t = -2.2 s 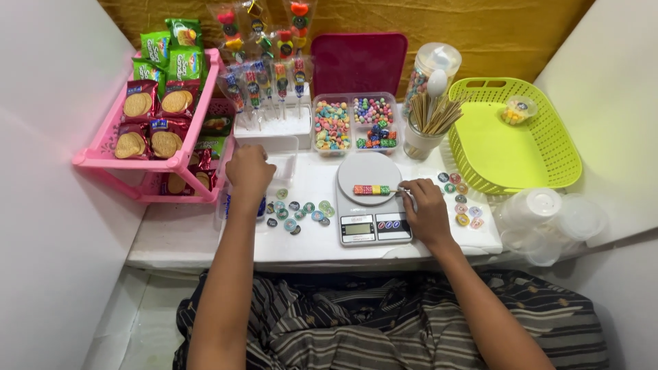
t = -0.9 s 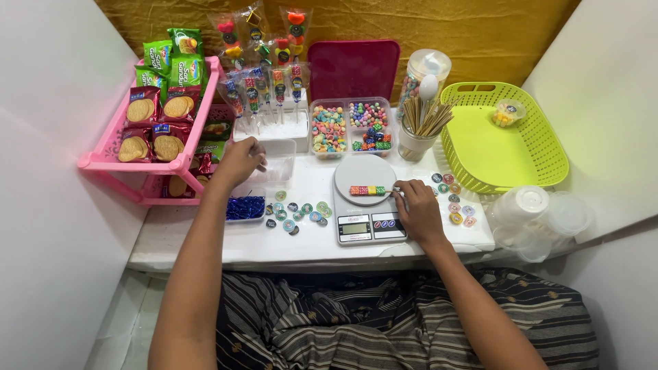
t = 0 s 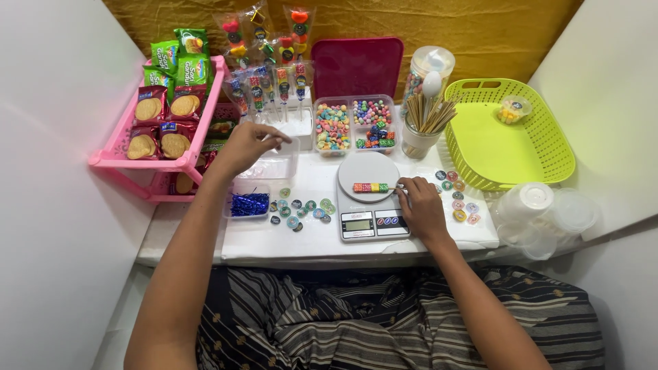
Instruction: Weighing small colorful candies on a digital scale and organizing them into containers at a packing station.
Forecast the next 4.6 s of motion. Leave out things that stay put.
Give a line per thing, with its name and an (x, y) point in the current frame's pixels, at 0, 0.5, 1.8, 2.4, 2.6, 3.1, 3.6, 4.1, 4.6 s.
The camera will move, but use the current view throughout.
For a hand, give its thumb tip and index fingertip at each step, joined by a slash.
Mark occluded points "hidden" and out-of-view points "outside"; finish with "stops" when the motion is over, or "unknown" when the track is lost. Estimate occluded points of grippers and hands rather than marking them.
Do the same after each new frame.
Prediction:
clear plastic wrapper: (282, 143) (342, 196) (355, 193) (352, 188) (352, 188) (358, 195) (358, 192) (360, 200) (357, 202)
left hand: (279, 143)/(288, 140) (347, 201)/(345, 195) (334, 191)/(330, 176) (318, 185)/(321, 187) (318, 184)/(321, 187) (330, 187)/(330, 188) (335, 190)/(316, 160) (357, 202)/(360, 198) (359, 212)/(358, 181)
right hand: (398, 188)/(398, 183) (399, 187)/(396, 174) (379, 187)/(381, 202) (376, 187)/(379, 178) (372, 193)/(375, 185) (359, 220)/(356, 194) (372, 198)/(365, 197) (366, 209)/(362, 204) (369, 203)/(364, 204)

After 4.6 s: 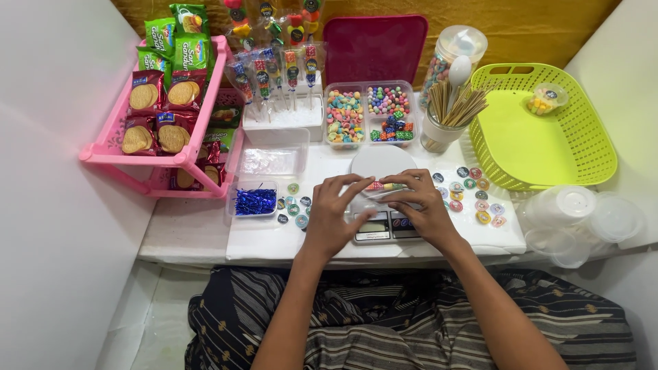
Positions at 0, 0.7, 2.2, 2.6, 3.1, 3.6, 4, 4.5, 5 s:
clear plastic wrapper: (372, 200) (338, 202) (380, 194) (384, 184) stops
left hand: (375, 212)/(374, 178) (340, 212)/(343, 185) (374, 209)/(379, 180) (372, 201)/(380, 157) (353, 193)/(349, 172) (361, 194)/(361, 178) (357, 191)/(357, 175) stops
right hand: (386, 202)/(380, 202) (421, 196)/(421, 183) (417, 193)/(415, 192) (424, 189)/(423, 187) (428, 189)/(425, 186) (419, 185)/(417, 181) (425, 191)/(422, 184) (423, 190)/(418, 183) (421, 190)/(420, 179)

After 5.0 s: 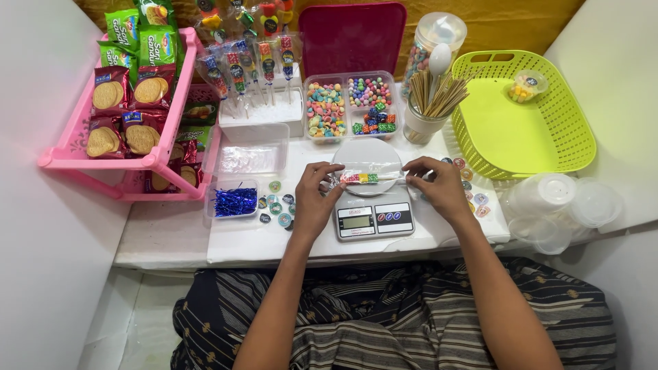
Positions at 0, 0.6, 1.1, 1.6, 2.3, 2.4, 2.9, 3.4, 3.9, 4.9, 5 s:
left hand: (344, 185)/(342, 167) (345, 189)/(348, 173) (354, 188)/(363, 172) (372, 202)/(374, 172) (376, 207)/(377, 173) (376, 207)/(378, 174) (372, 204)/(379, 174) (368, 195)/(381, 180) (371, 197)/(384, 188) (371, 194)/(374, 190) (372, 194)/(373, 190)
right hand: (404, 182)/(404, 171) (410, 185)/(408, 179) (406, 185)/(405, 179) (405, 185)/(404, 180) (409, 174)/(412, 167) (392, 185)/(395, 173) (385, 189)/(385, 187) (385, 187)/(386, 185) (378, 178)/(375, 164) (383, 190)/(379, 183) (382, 192)/(378, 185)

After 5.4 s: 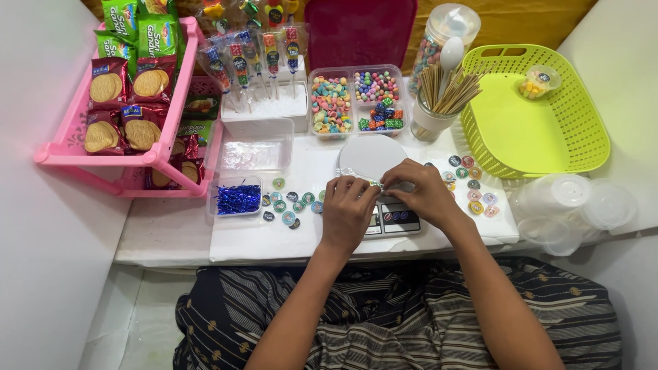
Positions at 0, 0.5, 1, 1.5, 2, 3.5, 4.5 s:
skewer of colorful cube candies: (372, 183) (371, 183) (371, 181) (377, 182) (370, 175) (354, 193) (364, 193)
clear plastic wrapper: (363, 179) (364, 179) (366, 179) (372, 179) (364, 172) (348, 190) (358, 190)
left hand: (376, 192)/(377, 190) (375, 191)/(374, 187) (363, 191)/(365, 184) (342, 181)/(348, 173) (393, 192)/(390, 186) (379, 201)/(374, 199) (375, 198)/(377, 202)
right hand: (386, 194)/(383, 189) (387, 193)/(384, 189) (390, 190)/(387, 186) (400, 185)/(397, 186) (392, 182)/(392, 191) (376, 206)/(376, 205) (385, 195)/(381, 200)

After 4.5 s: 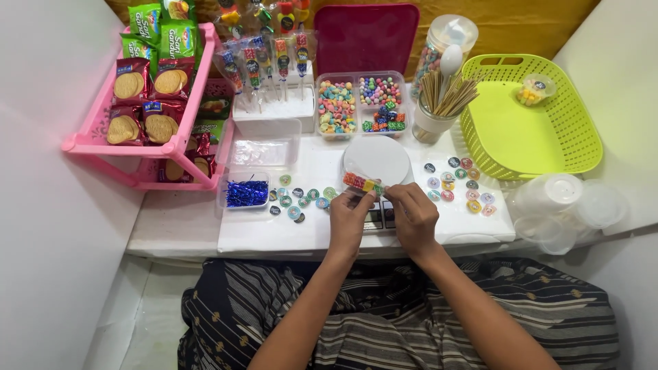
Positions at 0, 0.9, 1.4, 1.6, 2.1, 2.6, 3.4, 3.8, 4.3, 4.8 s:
skewer of colorful cube candies: (367, 186) (358, 188) (360, 195) (369, 188) (373, 182) (379, 176) stops
clear plastic wrapper: (361, 183) (351, 188) (354, 194) (362, 186) (368, 178) (373, 173) stops
blue metallic twist tie: hidden hidden hidden hidden hidden hidden hidden (239, 177) (241, 168) (253, 163)
left hand: (377, 191)/(379, 196) (377, 187)/(370, 189) (347, 185)/(348, 176) (315, 177)/(318, 160) (353, 188)/(352, 186) (245, 178)/(243, 174) (238, 193)/(242, 188) (231, 185)/(238, 179) (234, 177)/(240, 172) (249, 166)/(250, 162)
right hand: (387, 188)/(383, 193) (382, 189)/(375, 191) (384, 189)/(378, 196) (392, 185)/(385, 192) (397, 183)/(389, 187) (402, 177)/(394, 179) (400, 179)/(393, 181) (401, 178)/(394, 181) (401, 179)/(393, 180) (396, 181)/(388, 183)

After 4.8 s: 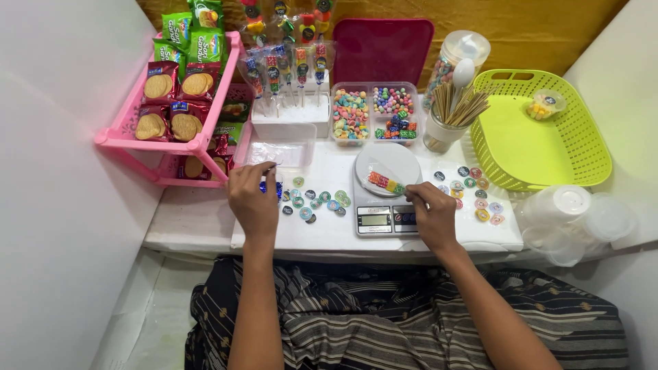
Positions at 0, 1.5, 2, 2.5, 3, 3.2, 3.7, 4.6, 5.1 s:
skewer of colorful cube candies: (391, 185) (373, 201) (371, 201) (371, 203) (365, 213) (367, 210) (367, 215) (384, 190) (385, 189)
clear plastic wrapper: (385, 181) (366, 200) (364, 199) (364, 201) (358, 213) (360, 209) (360, 214) (378, 186) (379, 185)
blue metallic twist tie: (275, 165) (387, 212) (386, 211) (387, 212) (382, 213) (384, 210) (384, 214) (396, 203) (396, 205)
left hand: (271, 168)/(272, 164) (388, 210)/(384, 202) (389, 207)/(382, 196) (383, 204)/(383, 199) (380, 203)/(383, 203) (380, 202)/(383, 201) (387, 211)/(387, 208) (389, 204)/(391, 204) (392, 210)/(392, 212)
right hand: (411, 190)/(403, 192) (392, 204)/(395, 204) (392, 203)/(389, 206) (390, 210)/(390, 210) (385, 216)/(384, 210) (388, 212)/(386, 203) (388, 215)/(382, 209) (409, 198)/(401, 198) (409, 197)/(402, 199)

